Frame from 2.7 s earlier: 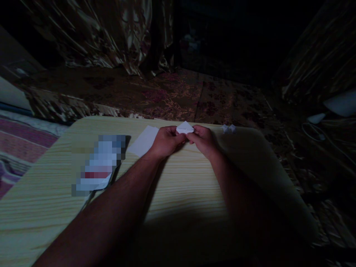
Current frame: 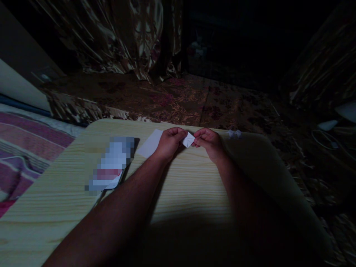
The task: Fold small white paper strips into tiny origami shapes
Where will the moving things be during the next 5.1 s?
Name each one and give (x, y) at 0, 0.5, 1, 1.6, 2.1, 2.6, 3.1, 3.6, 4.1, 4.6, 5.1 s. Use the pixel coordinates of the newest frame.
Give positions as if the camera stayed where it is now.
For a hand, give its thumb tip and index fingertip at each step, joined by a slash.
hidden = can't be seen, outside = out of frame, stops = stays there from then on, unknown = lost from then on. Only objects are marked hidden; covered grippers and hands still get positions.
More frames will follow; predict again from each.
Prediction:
left hand: (188, 132)/(187, 137) (191, 137)/(188, 141) (192, 136)/(189, 140) (192, 142)/(193, 137) (194, 143)/(192, 138) stops

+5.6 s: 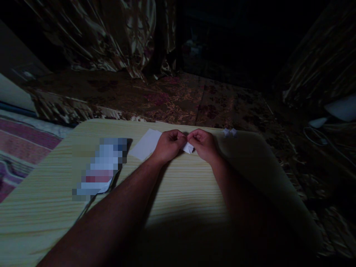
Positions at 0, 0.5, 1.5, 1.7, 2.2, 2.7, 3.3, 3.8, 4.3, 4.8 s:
small folded white paper: (188, 146) (187, 145) (186, 146) (186, 146) (186, 144) (187, 141) (188, 140) (189, 141) (189, 143) (189, 139)

